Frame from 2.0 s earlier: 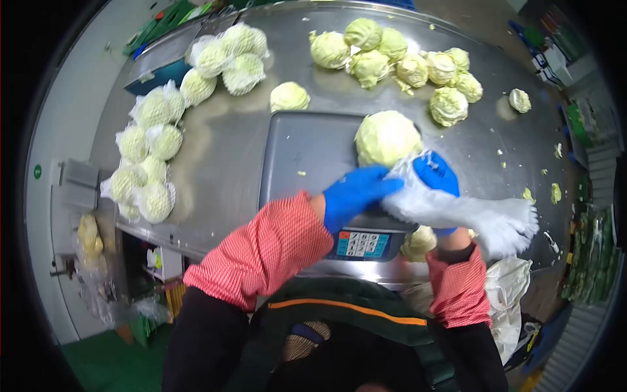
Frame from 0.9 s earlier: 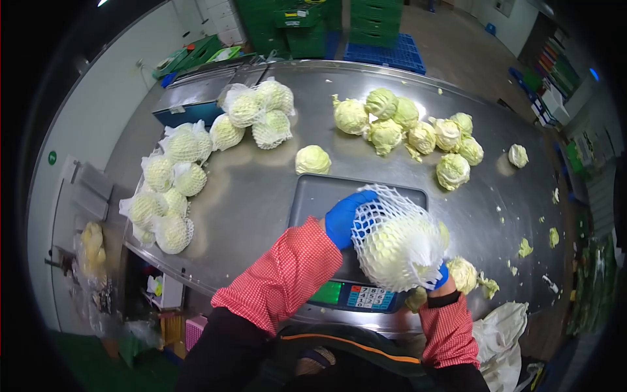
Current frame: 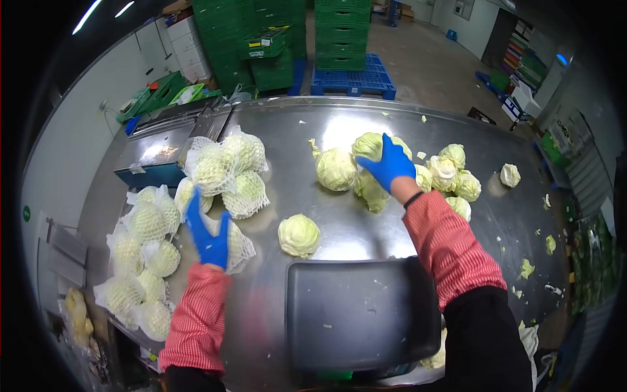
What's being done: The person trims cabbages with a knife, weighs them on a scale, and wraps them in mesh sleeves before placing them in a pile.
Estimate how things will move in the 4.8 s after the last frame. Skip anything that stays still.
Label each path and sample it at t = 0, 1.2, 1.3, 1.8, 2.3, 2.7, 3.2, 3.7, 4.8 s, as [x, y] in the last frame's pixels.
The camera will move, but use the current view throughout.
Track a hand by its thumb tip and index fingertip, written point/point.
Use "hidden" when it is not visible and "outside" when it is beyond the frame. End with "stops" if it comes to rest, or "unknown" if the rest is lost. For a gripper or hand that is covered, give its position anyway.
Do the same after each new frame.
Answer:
pale green cabbage: [336, 169] [403, 312] [403, 314] [399, 300] stops
white foam mesh sleeve: hidden hidden hidden hidden hidden [533, 380] [500, 366] [472, 371] outside
pale green cabbage: [369, 148] [409, 209] stops
left hand: [230, 217]/[201, 193] [416, 330]/[414, 275] [419, 328]/[417, 277] outside/[483, 386] outside/[435, 390] outside [473, 379]/[483, 356] [480, 360]/[479, 350] [386, 361]/[415, 366]
right hand: [359, 162]/[386, 138] [512, 333]/[529, 321] [528, 354]/[535, 349] [466, 380]/[466, 381] [467, 386]/[467, 386] [526, 389]/[529, 382] [508, 358]/[505, 341] [491, 342]/[493, 331] outside/[402, 384]

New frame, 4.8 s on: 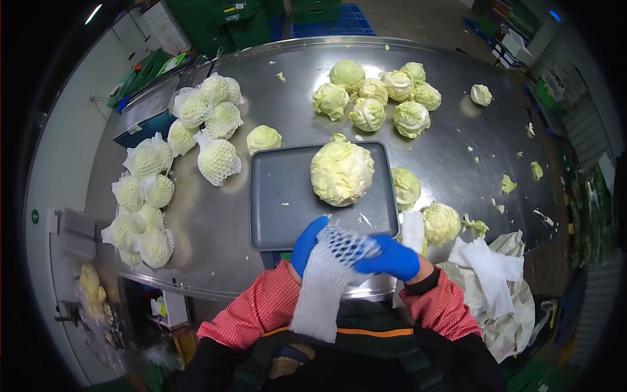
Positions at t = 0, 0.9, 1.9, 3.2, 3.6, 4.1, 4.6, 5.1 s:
pale green cabbage: [342, 172] [346, 228] [182, 161] stops
white foam mesh sleeve: [328, 274] [338, 221] [182, 161] stops
pale green cabbage: [347, 76] [347, 76] [343, 72] [331, 179] stops
white foam mesh sleeve: [488, 276] [488, 276] [488, 276] [488, 276] [467, 253] [424, 292] [378, 277] [358, 242]
left hand: [326, 220]/[356, 228] [292, 179]/[314, 176] [172, 207]/[166, 205] [285, 199]/[299, 187] [401, 269]/[411, 262] [438, 264]/[435, 254] [389, 239]/[403, 241] [344, 245]/[358, 238]
right hand: [360, 265]/[345, 249] [369, 194]/[353, 190] [326, 75]/[348, 50] [426, 200]/[461, 168] [478, 241]/[477, 240] [449, 229]/[449, 216] [417, 227]/[421, 227] [389, 253]/[374, 237]

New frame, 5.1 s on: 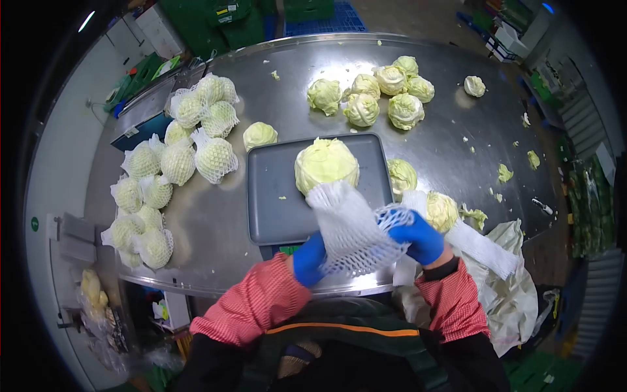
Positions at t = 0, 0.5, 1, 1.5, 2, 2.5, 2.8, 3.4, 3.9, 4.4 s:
pale green cabbage: [326, 167] [329, 180] [260, 217] [194, 208] [195, 190] stops
white foam mesh sleeve: [355, 230] [326, 168] [255, 212] [194, 207] [195, 190] stops
pale green cabbage: [406, 111] [406, 111] [406, 111] [406, 111] [417, 111] [353, 163] [360, 173] stops
white foam mesh sleeve: [412, 204] [412, 204] [412, 204] [412, 204] [412, 204] [412, 204] [410, 234] [357, 237] [302, 273] [368, 203]
left hand: [341, 233]/[355, 227] [290, 144]/[307, 149] [224, 201]/[238, 192] [170, 216]/[184, 210] [220, 172]/[217, 158] [270, 167]/[280, 154] [277, 174]/[288, 161] [377, 178]/[380, 170] [340, 200]/[361, 207] [335, 198]/[330, 189]
right hand: [386, 239]/[371, 224] [358, 161]/[352, 153] [276, 186]/[255, 188] [309, 122]/[332, 96] [416, 102]/[420, 100] [353, 182]/[365, 134] [406, 208]/[428, 201] [386, 197]/[400, 180] [351, 238]/[350, 230] [406, 188]/[400, 182]

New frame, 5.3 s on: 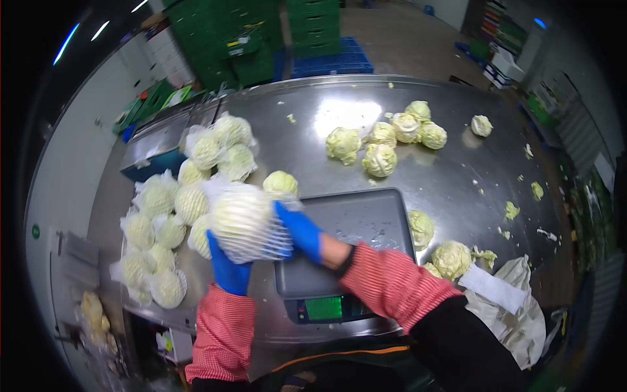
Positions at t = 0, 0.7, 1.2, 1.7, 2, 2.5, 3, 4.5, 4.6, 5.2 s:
pale green cabbage: [241, 222] [201, 178] stops
white foam mesh sleeve: [247, 222] [201, 178] stops
whitish cabbage: [405, 126] [399, 125] [411, 141] [375, 222] [358, 223] [358, 223] [358, 223] [360, 249] [361, 258] [266, 266]
white foam mesh sleeve: [493, 288] [493, 288] [493, 288] [493, 288] [495, 296] [417, 319] [369, 347] [350, 242] [347, 248] [263, 271]
left hand: [208, 230]/[228, 213] [213, 191]/[197, 176] [254, 186]/[244, 164] [336, 228]/[340, 206] [391, 271]/[399, 257] [430, 281]/[428, 266] [380, 292]/[395, 292] [311, 206]/[333, 211] [308, 210]/[331, 214] [220, 255]/[254, 240]
right hand: [277, 205]/[263, 220] [403, 134]/[401, 105] [407, 153]/[420, 125] [410, 244]/[434, 198] [473, 281]/[478, 274] [428, 278]/[439, 251] [396, 301]/[397, 295] [392, 214]/[374, 216] [389, 224]/[367, 227] [272, 252]/[255, 248]

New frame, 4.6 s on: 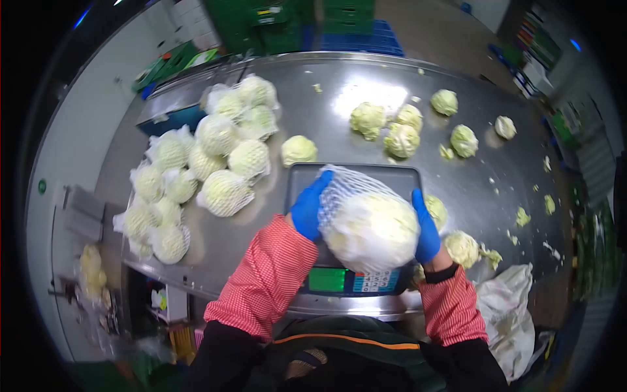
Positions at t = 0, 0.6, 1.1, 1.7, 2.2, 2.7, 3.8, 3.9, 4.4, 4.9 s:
whitish cabbage: [374, 230] [278, 226] [209, 224] [215, 234] stops
white foam mesh sleeve: [362, 218] [273, 230] [209, 224] [215, 234] stops
small green cabbage: [444, 103] [444, 103] [444, 103] [445, 102] [435, 106] [370, 202] [351, 201] stops
pale green cabbage: [401, 140] [401, 140] [401, 140] [401, 140] [401, 140] [401, 140] [395, 206] [402, 209] stops
left hand: [328, 173]/[351, 181] [230, 210]/[268, 199] [194, 222]/[202, 217] [275, 182]/[260, 162] [309, 171]/[311, 163] [319, 200]/[326, 191] [375, 213]/[351, 171] [365, 216]/[347, 174] [414, 284]/[421, 277] [435, 322]/[440, 309]
right hand: [407, 200]/[385, 200] [285, 211]/[268, 205] [325, 173]/[340, 149] [446, 99]/[468, 88] [437, 104]/[450, 95] [385, 216]/[400, 165] [401, 226]/[430, 180] [411, 232]/[444, 190] [498, 326]/[504, 333] [522, 322]/[525, 316]

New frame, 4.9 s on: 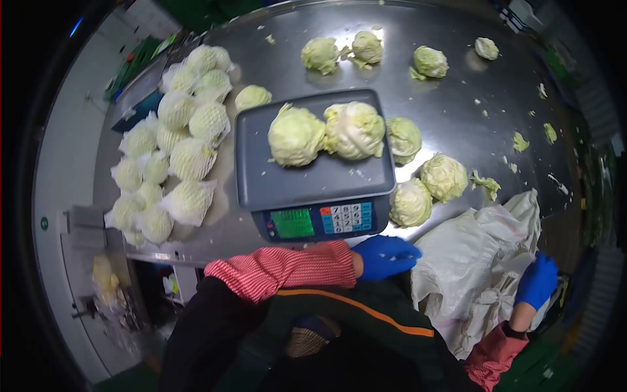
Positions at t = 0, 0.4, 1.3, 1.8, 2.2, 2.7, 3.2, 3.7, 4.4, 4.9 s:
small green cabbage: [296, 136] [296, 136] [296, 136] [296, 136] [273, 156] [270, 166] [272, 120] [251, 83] [234, 56] [234, 56]
pale green cabbage: [354, 130] [354, 130] [354, 130] [354, 130] [351, 145] [340, 147] [324, 114] [300, 76] [265, 54] [265, 54]
white foam mesh sleeve: hidden [405, 239] [348, 235] [326, 131] [311, 151] [302, 154] [299, 119] [278, 81] [250, 53] [250, 53]
small green cabbage: [253, 98] [253, 98] [253, 98] [253, 98] [253, 98] [253, 98] [253, 98] [253, 99] [252, 101] [246, 75]
small yellowish cabbage: [366, 48] [366, 48] [366, 48] [366, 48] [366, 48] [366, 48] [366, 48] [366, 48] [360, 53] [370, 63]
left hand: [414, 263]/[422, 248] [428, 216]/[423, 189] [319, 226]/[347, 220] [274, 116]/[277, 127] [271, 143]/[287, 128] [273, 163]/[289, 145] [252, 163]/[256, 162] [256, 88]/[229, 65] [251, 91]/[234, 80] [246, 77]/[240, 62]
right hand: [530, 265]/[532, 258] [450, 187]/[461, 170] [385, 224]/[365, 212] [370, 110]/[372, 107] [367, 122]/[349, 117] [346, 141]/[333, 125] [355, 126]/[352, 151] [304, 63]/[316, 60] [323, 37]/[340, 13] [348, 46]/[362, 30]

